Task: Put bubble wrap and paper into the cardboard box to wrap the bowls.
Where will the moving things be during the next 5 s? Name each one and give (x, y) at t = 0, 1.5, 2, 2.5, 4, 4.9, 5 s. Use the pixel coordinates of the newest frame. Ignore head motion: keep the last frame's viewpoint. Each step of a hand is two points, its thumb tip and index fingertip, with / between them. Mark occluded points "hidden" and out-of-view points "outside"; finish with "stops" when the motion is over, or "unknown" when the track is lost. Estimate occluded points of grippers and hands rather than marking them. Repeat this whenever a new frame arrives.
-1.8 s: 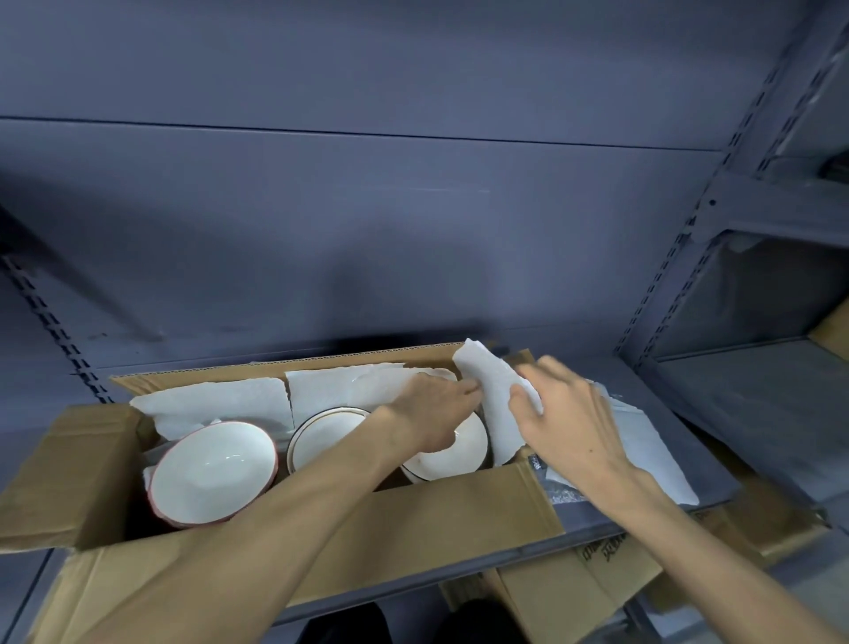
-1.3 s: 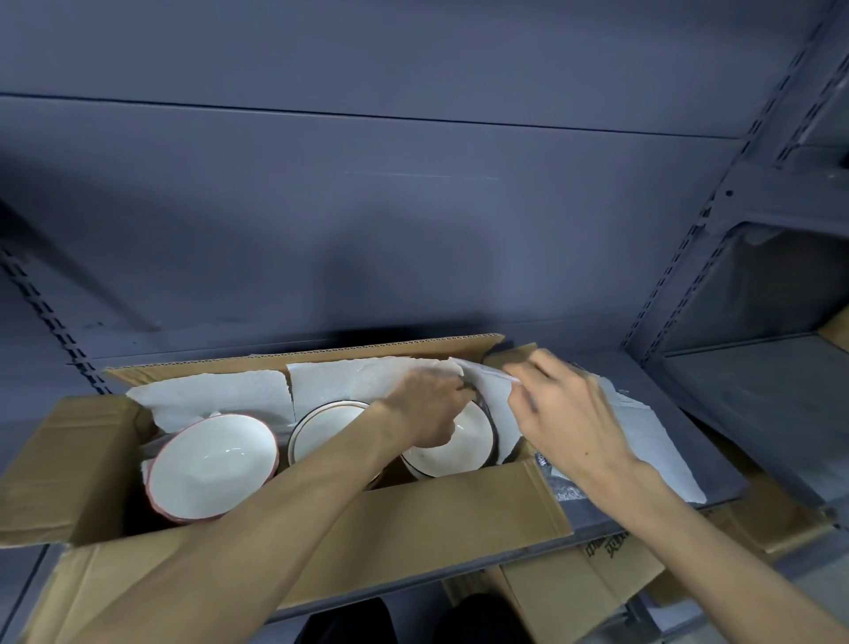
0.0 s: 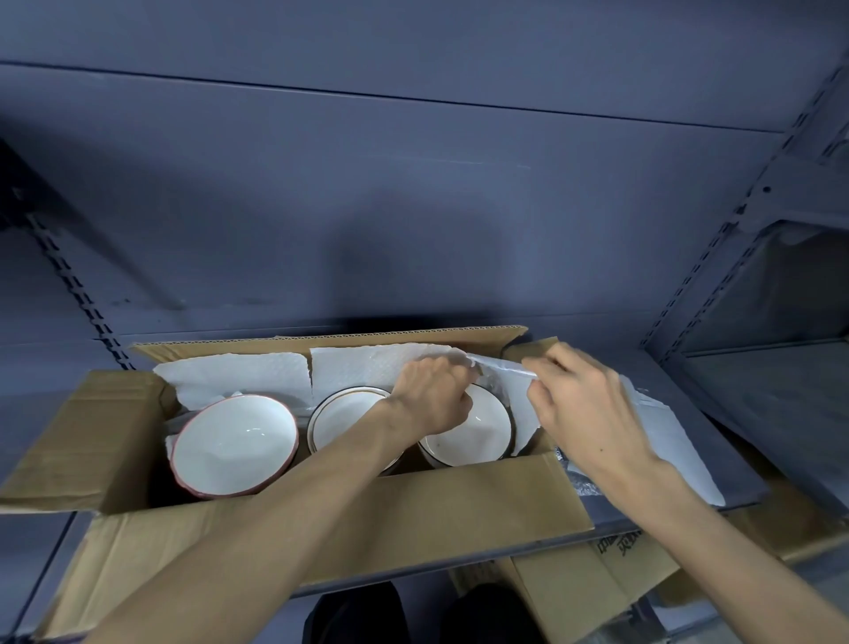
white wrapping sheet: (512, 396) (519, 415) (514, 394) stops
white wrapping sheet: (674, 445) (674, 445) (674, 445) (684, 460) (770, 420) (358, 335) (251, 350)
left hand: (458, 386)/(470, 373) (474, 396)/(489, 383) (555, 344)/(558, 352) (663, 412)/(674, 405) (680, 398)/(675, 395) (277, 295)/(278, 297) (173, 315)/(184, 304)
right hand: (556, 389)/(540, 382) (520, 394)/(515, 406) (623, 401)/(623, 392) (644, 468)/(657, 443) (759, 402)/(736, 383) (406, 336)/(417, 336) (332, 349)/(347, 351)

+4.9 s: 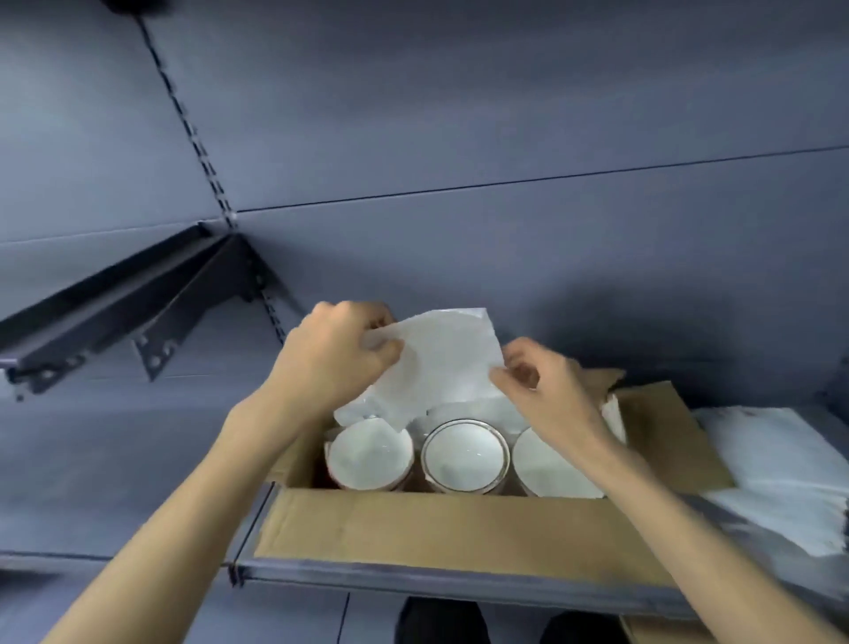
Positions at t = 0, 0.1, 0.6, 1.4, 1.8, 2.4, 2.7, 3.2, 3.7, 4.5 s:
white wrapping sheet: (431, 365) (375, 375) (291, 397) (297, 398) (295, 432) (295, 432) (299, 432) (306, 428) (307, 438) (347, 417)
left hand: (392, 340)/(393, 341) (332, 353)/(338, 346) (252, 410)/(252, 409) (269, 418)/(279, 400) (284, 403)/(277, 417) (279, 418)/(275, 424) (286, 418)/(280, 428) (304, 415)/(292, 426) (298, 432)/(292, 434) (678, 403)/(695, 406)
right hand: (492, 373)/(502, 373) (436, 382)/(447, 385) (329, 398)/(326, 389) (295, 408)/(299, 419) (309, 387)/(302, 406) (311, 371)/(297, 404) (308, 367)/(298, 402) (311, 372)/(296, 415) (327, 366)/(308, 406) (832, 457)/(824, 441)

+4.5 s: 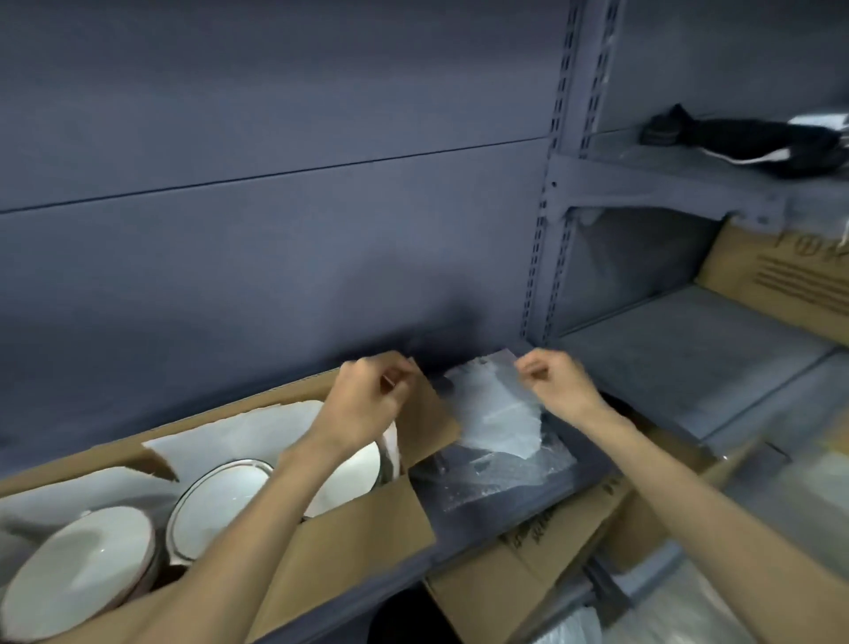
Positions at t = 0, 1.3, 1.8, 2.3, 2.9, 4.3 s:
creased white wrapping sheet: (495, 405) (495, 357) (320, 360) (171, 421) (81, 516) (134, 582)
white bubble-lined sheet: hidden (498, 404) (451, 342) (270, 330) (195, 442) (261, 490)
left hand: (405, 380)/(418, 378) (457, 339)/(451, 341) (291, 350)/(271, 300) (89, 468)/(152, 402) (52, 535)/(18, 546) outside/(145, 602)
right hand: (518, 383)/(512, 373) (507, 423)/(501, 393) (487, 359)/(492, 367) (342, 303)/(330, 279) (232, 442)/(234, 444) (293, 508)/(285, 493)

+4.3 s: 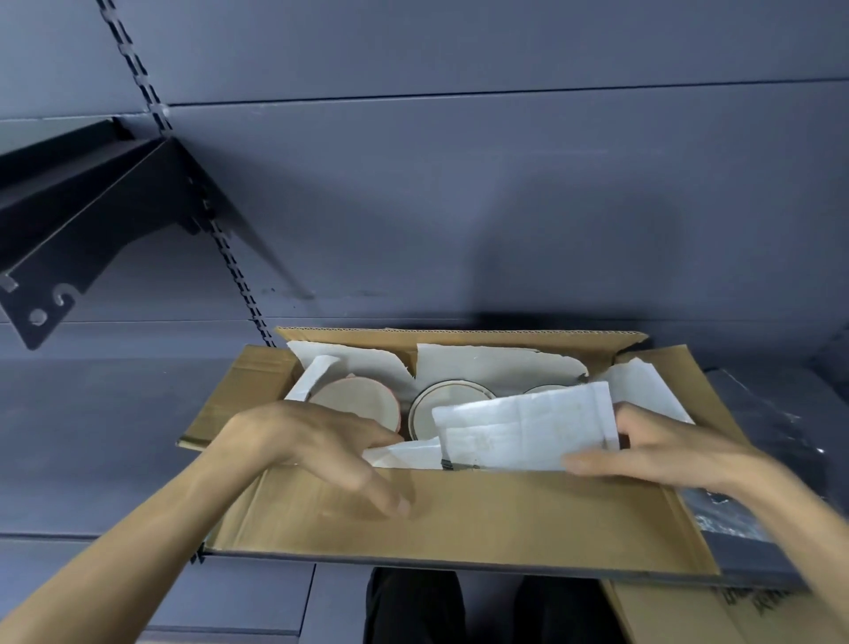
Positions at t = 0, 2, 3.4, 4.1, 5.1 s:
creased white wrapping sheet: (405, 455) (405, 440) (367, 445) (410, 448) (323, 430)
white bubble-lined sheet: (528, 428) (547, 438) (479, 443) (469, 452) (504, 430)
left hand: (412, 519)/(416, 477) (401, 508)/(399, 490) (348, 435)/(348, 440) (433, 449)/(435, 455) (542, 432)/(559, 357)
right hand: (565, 462)/(548, 441) (578, 456)/(551, 446) (534, 449)/(526, 470) (500, 456)/(500, 468) (700, 379)/(665, 352)

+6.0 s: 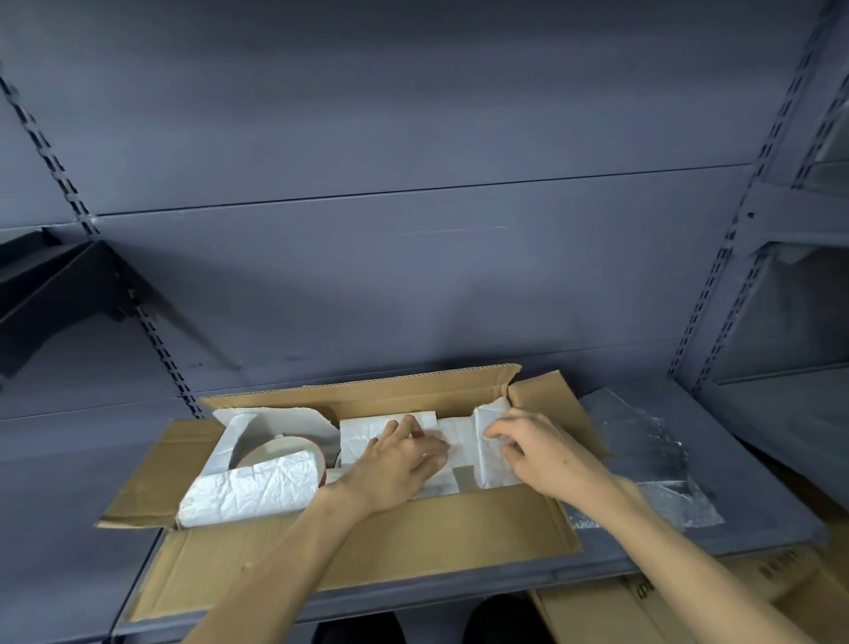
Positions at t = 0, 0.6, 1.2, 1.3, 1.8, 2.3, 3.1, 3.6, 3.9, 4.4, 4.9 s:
white wrapping sheet: (494, 444) (497, 444) (491, 417) stops
white bubble-lined sheet: (398, 478) (356, 486) stops
clear bubble wrap piece: (634, 436) (634, 436) (634, 436) (634, 436) (629, 442) (586, 358) (434, 454) (462, 451) stops
clear bubble wrap piece: hidden hidden hidden hidden hidden (596, 463) (596, 463) (596, 463) (596, 463) (658, 439) (629, 341)
left hand: (443, 455)/(450, 450) (494, 460)/(479, 410) (494, 460)/(490, 434) (493, 458)/(489, 434) (493, 455)/(489, 433) (473, 464)/(481, 434) (413, 457)/(423, 427) (441, 474)/(438, 433) (460, 432)/(466, 411) (556, 420)/(565, 403) (436, 419)/(454, 400)
right hand: (506, 441)/(482, 428) (542, 435)/(503, 435) (596, 481)/(612, 446) (591, 494)/(608, 450) (603, 461)/(609, 470) (602, 389)/(593, 375) (447, 451)/(446, 439) (487, 431)/(472, 420) (622, 393)/(606, 373) (594, 469)/(598, 456) (587, 378)/(593, 392)

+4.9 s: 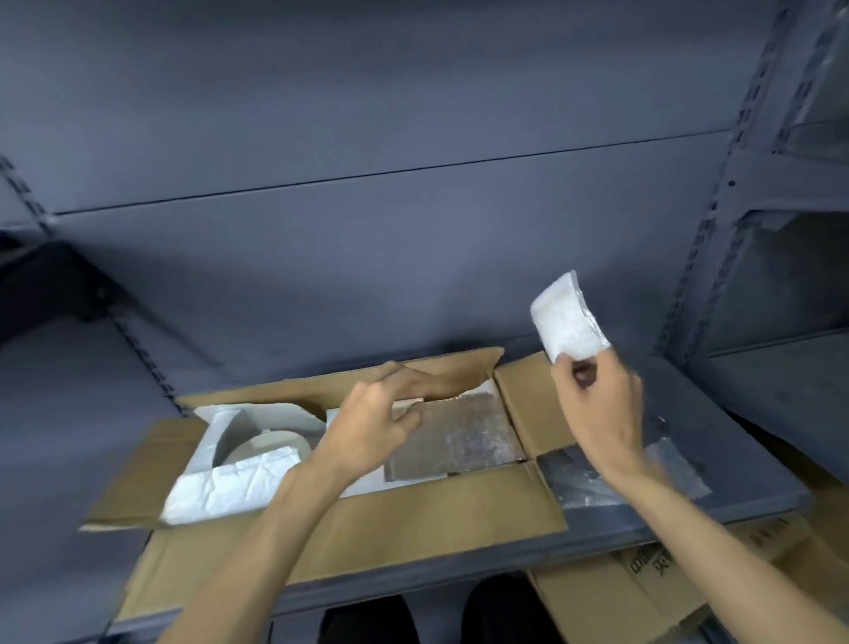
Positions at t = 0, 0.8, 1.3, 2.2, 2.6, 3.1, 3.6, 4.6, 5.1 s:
white wrapping sheet: (216, 438) (219, 422) (215, 436) (248, 443) (252, 449) hidden hidden hidden hidden
creased white wrapping sheet: (232, 487) (232, 487) (232, 487) (270, 482) (276, 483) (279, 486) (232, 501) stops
clear bubble wrap piece: (569, 319) (308, 403) (319, 408) (349, 420) (354, 418) (302, 429) (280, 446) (255, 455) (255, 455)
torn-edged white sheet: (272, 417) (272, 417) (272, 417) (272, 417) (277, 428) (264, 448) hidden hidden hidden
left hand: (418, 407)/(435, 387) (249, 461)/(217, 406) (212, 456)/(193, 428) (258, 477)/(257, 455) (266, 467)/(265, 449) (267, 464)/(244, 438) (196, 439)/(198, 423) (344, 408)/(358, 407) (577, 405)/(590, 398)
right hand: (569, 359)/(575, 372) (376, 423)/(369, 422) (376, 425)/(369, 426) (377, 431)/(371, 434) (376, 437)/(369, 434) (313, 449)/(294, 427) (244, 470)/(230, 464) (544, 319)/(530, 315) (606, 468)/(621, 424)

